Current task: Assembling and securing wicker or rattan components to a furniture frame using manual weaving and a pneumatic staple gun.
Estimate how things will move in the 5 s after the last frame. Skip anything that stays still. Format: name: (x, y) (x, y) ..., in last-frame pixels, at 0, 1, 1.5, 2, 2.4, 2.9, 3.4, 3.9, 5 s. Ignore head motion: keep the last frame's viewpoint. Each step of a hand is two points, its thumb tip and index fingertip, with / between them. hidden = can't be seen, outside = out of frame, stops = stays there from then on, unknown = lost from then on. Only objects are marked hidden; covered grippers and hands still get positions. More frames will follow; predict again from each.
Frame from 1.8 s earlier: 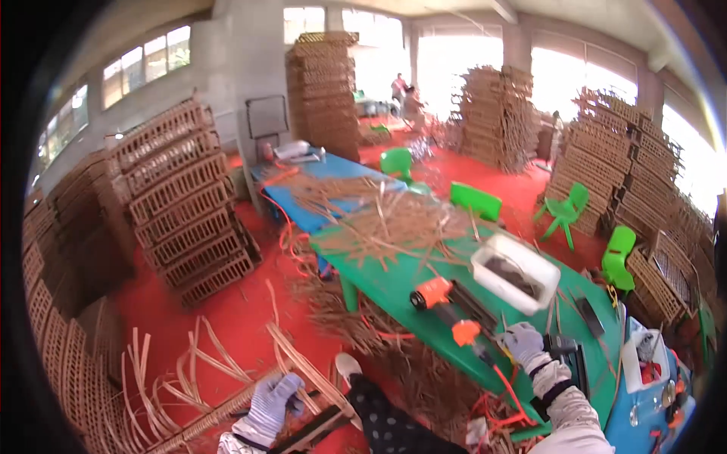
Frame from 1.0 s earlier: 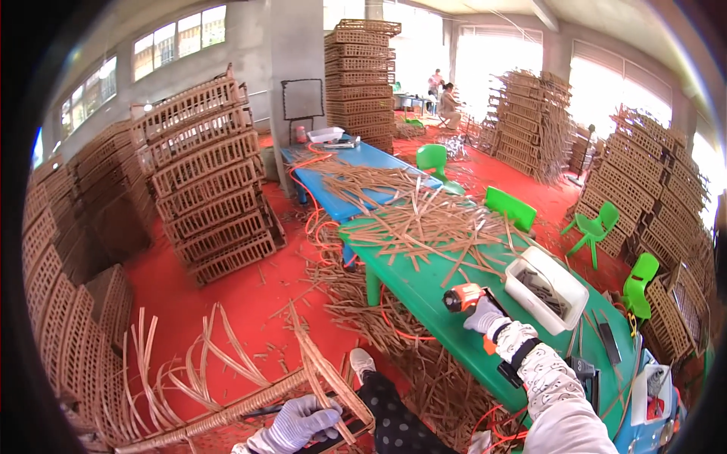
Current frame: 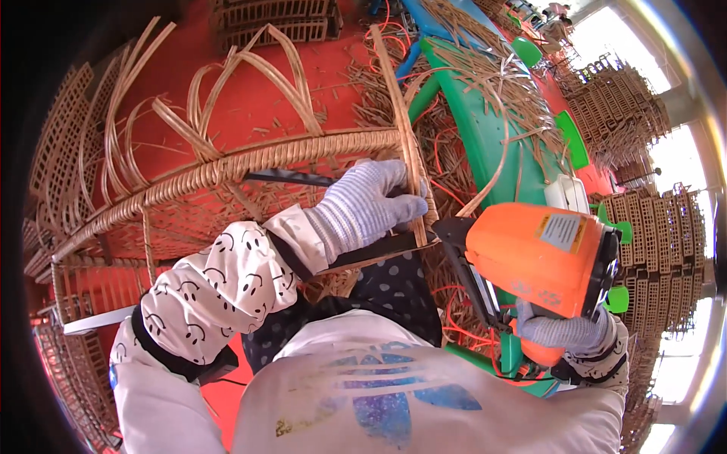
orange pneumatic staple gun: (536, 272) (531, 264) (528, 245) (545, 283) (552, 225) (532, 209) stops
wicker-covered metal furniture frame: (233, 204) (233, 203) (241, 202) (235, 210) (246, 201) (286, 176) (273, 197) (247, 218) (251, 197)
short rattan strips: (401, 125) (415, 123) (415, 125) (389, 134) (380, 107) (400, 254) (432, 288) (446, 294) (408, 187)
left hand: (422, 207)/(417, 198) (424, 199)/(420, 192) (423, 198)/(419, 190) (413, 204)/(383, 194) (413, 234)/(390, 219) (391, 265)/(399, 237) (386, 255)/(392, 207) (410, 239)/(378, 213) (405, 259)/(406, 216)
right hand: (525, 336)/(520, 302) (530, 330)/(533, 311) (532, 309)/(527, 291) (539, 333)/(538, 319) (540, 231)/(545, 216) (478, 226)/(483, 215) (437, 331)/(446, 318) (479, 318)/(444, 330) (377, 73)/(381, 110)

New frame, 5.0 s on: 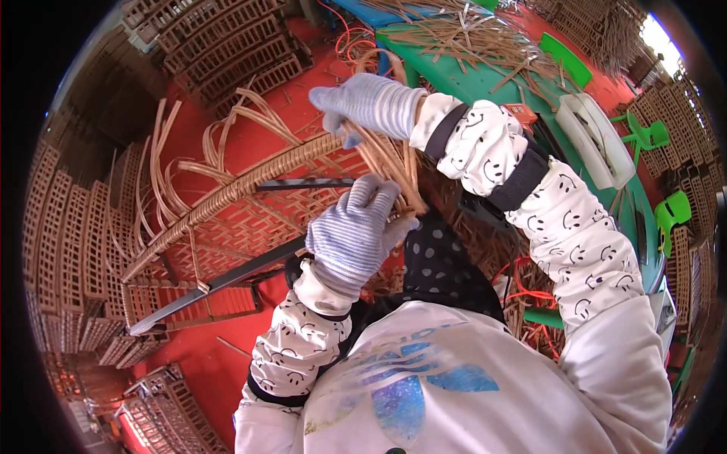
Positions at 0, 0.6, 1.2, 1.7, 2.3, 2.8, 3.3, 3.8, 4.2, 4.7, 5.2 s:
wicker-covered metal furniture frame: (261, 221) (260, 210) (293, 191) (287, 193) (281, 206) (276, 206) (269, 222) (274, 215) (277, 212) (283, 203) (275, 211)
short rattan strips: (384, 165) (400, 208) (408, 193) (418, 197) (411, 201) (424, 206) (429, 198) (403, 172) (404, 177) (405, 189) (410, 222)
left hand: (410, 227)/(392, 189) (385, 237)/(392, 216) (405, 203)/(399, 193) (408, 177)/(399, 197) (393, 203)/(378, 188) (406, 181)/(397, 192) (404, 201)/(393, 188) (399, 196)/(393, 162) (397, 195)/(389, 165) (400, 196)/(405, 186) (401, 206)/(405, 186)
right hand: (308, 93)/(332, 116) (392, 229)/(407, 188) (409, 214)/(423, 183) (422, 217)/(433, 209) (432, 237)/(434, 246) (447, 246)/(450, 250) (425, 124)/(414, 156) (331, 155)/(347, 153) (349, 113)/(356, 107) (402, 217)/(404, 208) (415, 249)/(416, 259)

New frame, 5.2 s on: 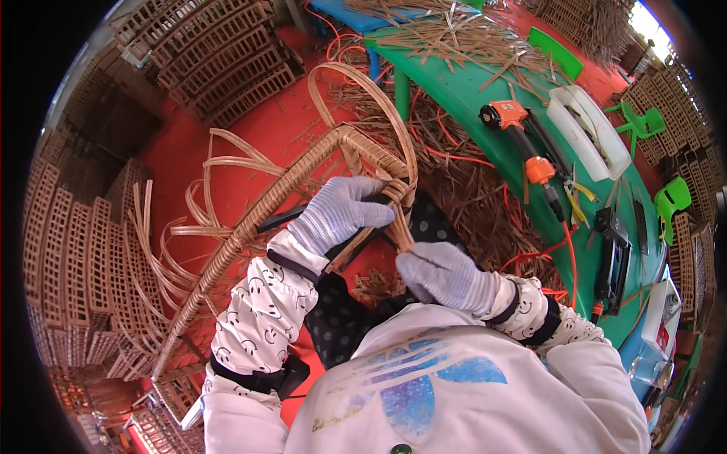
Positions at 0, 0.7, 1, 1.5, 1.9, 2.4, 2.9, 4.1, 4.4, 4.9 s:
orange pneumatic staple gun: (521, 140) (521, 140) (521, 140) (521, 140) (521, 140) (521, 140) (521, 140) (540, 119) (546, 164) (469, 177)
wicker-covered metal furniture frame: (270, 227) (271, 227) (279, 227) (289, 213) (314, 188) (333, 187) (341, 184) (277, 244) (275, 248) (268, 254)
black nail gun: (611, 257) (611, 257) (611, 257) (611, 257) (611, 257) (611, 257) (629, 269) (635, 271) stops
short rattan strips: (401, 230) (378, 155) (370, 184) (371, 174) (311, 151) (309, 148) (304, 145) (352, 145) (347, 136) (350, 136)
left hand: (391, 216)/(396, 194) (374, 185)/(378, 196) (365, 207)/(374, 202) (365, 200)/(369, 201) (360, 183)/(365, 213) (355, 177)/(360, 213) (350, 173)/(353, 205) (387, 178)/(390, 198) (388, 175)/(388, 200) (390, 169)/(387, 199)
right hand: (407, 257)/(410, 266) (412, 159)/(414, 142) (394, 224)/(396, 203) (381, 207)/(389, 164) (547, 199)/(551, 195) (583, 215)/(589, 216) (612, 283)/(622, 270) (551, 126)/(548, 123) (570, 223)/(560, 201) (519, 239)/(491, 205)

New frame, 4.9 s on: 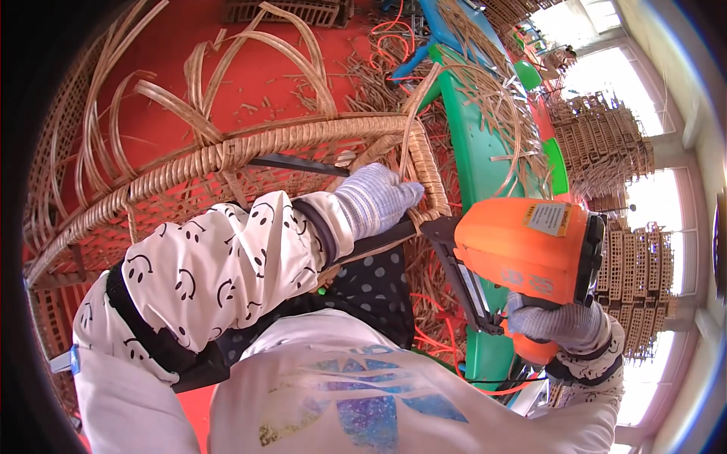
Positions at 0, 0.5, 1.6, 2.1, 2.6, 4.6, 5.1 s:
orange pneumatic staple gun: (526, 267) (524, 245) (508, 220) stops
wicker-covered metal furniture frame: (227, 187) (230, 186) (336, 162) (350, 169) (235, 186) (293, 183) (293, 183)
yellow-handled pliers: hidden hidden hidden (519, 308) (525, 288) hidden (558, 310)
short rattan strips: (409, 131) (410, 122) (389, 268) (387, 229) (404, 120) hidden hidden
long rattan strips: (278, 48) (278, 48) (278, 48) (278, 48) (278, 48) (281, 46) (447, 41)
left hand: (424, 191)/(394, 211) (424, 186)/(390, 207) (363, 238)/(401, 194) (404, 188)/(396, 186) (427, 196)/(420, 207) (294, 85)/(267, 86) (394, 104)/(387, 90)
right hand: (515, 324)/(505, 286) (526, 297)/(518, 266) (530, 231)/(524, 234) (507, 326)/(524, 303) (509, 297)/(523, 278) (516, 278)/(527, 279) (499, 250)/(501, 239)

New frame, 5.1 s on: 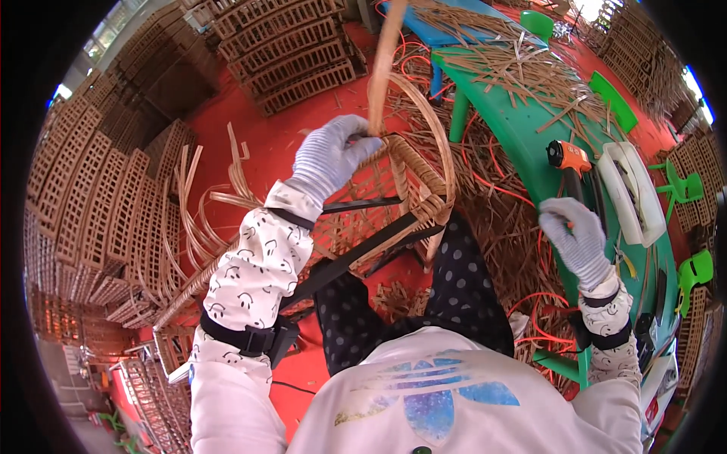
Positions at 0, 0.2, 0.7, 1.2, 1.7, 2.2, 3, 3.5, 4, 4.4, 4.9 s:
wicker-covered metal furniture frame: (324, 233) (324, 233) (316, 236) (325, 242) (288, 234) (286, 242) (302, 245) (278, 253) (268, 262) (298, 255) (297, 256)
long rattan strips: (383, 68) (458, 122) (440, 242) (454, 232) (456, 197) (427, 209) (418, 235) (396, 196) (384, 187) (424, 240) (423, 235)
left hand: (378, 143)/(371, 134) (386, 163)/(383, 150) (342, 159)/(318, 173) (388, 187)/(374, 182) (409, 213)/(409, 209) (402, 224)/(413, 211) (452, 330)/(454, 315) (366, 238)/(373, 235) (345, 181)/(355, 175) (468, 325)/(474, 318) (470, 306)/(471, 296)
right hand: (546, 220)/(547, 208) (519, 195)/(477, 196) (451, 289)/(436, 266) (478, 277)/(456, 241) (480, 249)/(473, 248) (457, 278)/(448, 262) (428, 231)/(428, 205) (417, 223)/(416, 194) (421, 225)/(417, 197) (428, 225)/(416, 201) (427, 242)/(417, 207)

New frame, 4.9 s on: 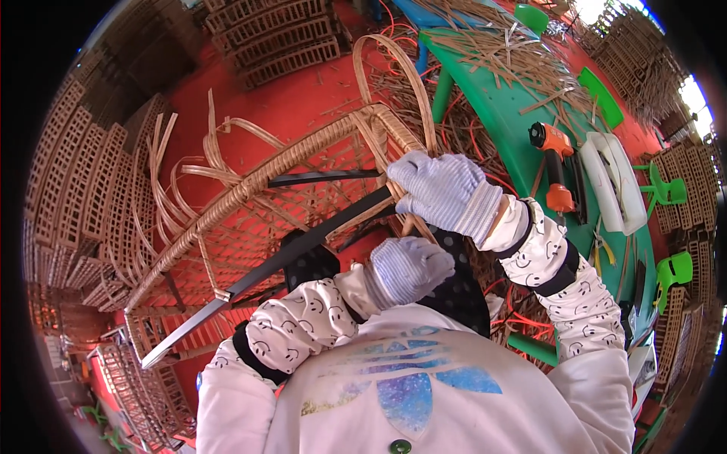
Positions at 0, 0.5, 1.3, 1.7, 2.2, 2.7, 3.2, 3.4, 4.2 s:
wicker-covered metal furniture frame: (267, 216) (251, 196) (247, 198) (256, 221) (247, 226) (237, 216) (239, 197) (238, 197) (246, 206)
long rattan strips: (400, 199) (378, 151) (372, 137) (389, 203) (403, 213) (377, 154) (385, 172) (392, 186) (391, 193)
left hand: (446, 276)/(448, 266) (382, 181)/(389, 176) (402, 205)/(374, 199) (401, 254)/(395, 252) (407, 247)/(391, 246) (370, 191)/(379, 179) (377, 195)/(379, 191) (375, 193)/(376, 189) (364, 193)/(370, 182)
right hand: (403, 207)/(395, 171) (406, 187)/(404, 170) (401, 199)/(394, 170) (404, 206)/(387, 180) (402, 212)/(392, 179) (401, 188)/(396, 178) (403, 195)/(390, 176) (405, 200)/(391, 176) (397, 212)/(393, 181)

